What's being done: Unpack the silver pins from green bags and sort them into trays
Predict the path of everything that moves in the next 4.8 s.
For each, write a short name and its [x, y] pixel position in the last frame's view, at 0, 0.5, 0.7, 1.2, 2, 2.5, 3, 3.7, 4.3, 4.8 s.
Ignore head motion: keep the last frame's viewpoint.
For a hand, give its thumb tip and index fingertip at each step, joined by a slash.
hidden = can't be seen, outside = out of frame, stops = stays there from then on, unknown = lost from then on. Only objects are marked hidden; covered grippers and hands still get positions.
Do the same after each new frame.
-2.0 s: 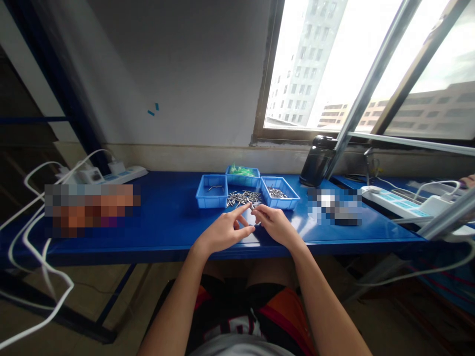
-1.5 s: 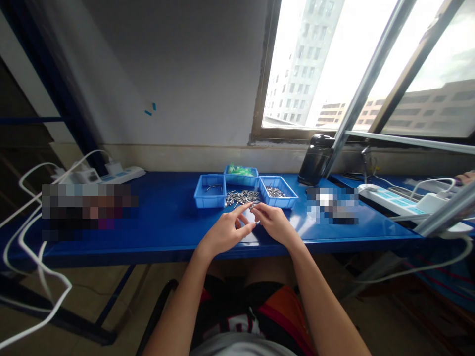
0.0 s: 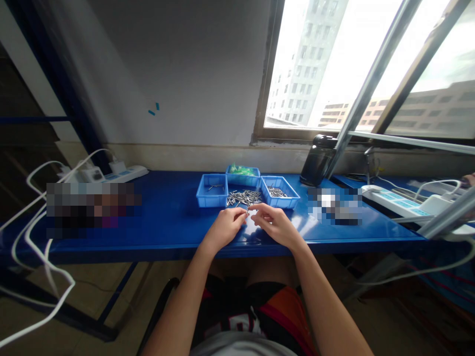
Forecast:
left hand: [248, 213]/[253, 220] [248, 215]/[251, 220] [246, 211]/[248, 216] [247, 213]/[249, 214] [248, 213]/[247, 217] [242, 209]/[242, 217] stops
right hand: [253, 216]/[247, 211] [255, 211]/[253, 214] [255, 211]/[253, 214] [249, 217]/[248, 225] [253, 213]/[252, 217] [255, 210]/[253, 213] [255, 209]/[253, 217] [252, 214]/[251, 213] [260, 204]/[258, 197] [259, 207]/[255, 204]

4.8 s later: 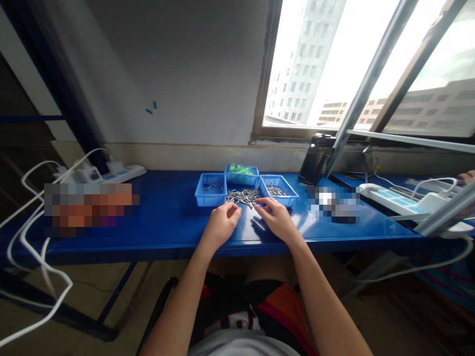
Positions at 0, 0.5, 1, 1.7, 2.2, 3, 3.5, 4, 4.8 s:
left hand: [241, 208]/[241, 215] [240, 209]/[240, 216] [239, 209]/[240, 213] [243, 215]/[245, 215] [243, 215]/[245, 218] [246, 214]/[246, 218] [249, 217]/[248, 218] [249, 218]/[246, 221] [249, 217]/[252, 215]
right hand: [257, 206]/[254, 203] [253, 209]/[251, 207] [252, 208]/[251, 212] [252, 213]/[251, 218] [251, 213]/[250, 216] [251, 212]/[249, 217] [250, 217]/[248, 221] stops

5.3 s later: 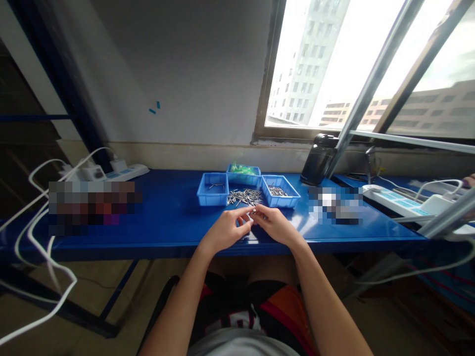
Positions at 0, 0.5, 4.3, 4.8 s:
left hand: [253, 223]/[259, 206] [247, 213]/[250, 212] unknown

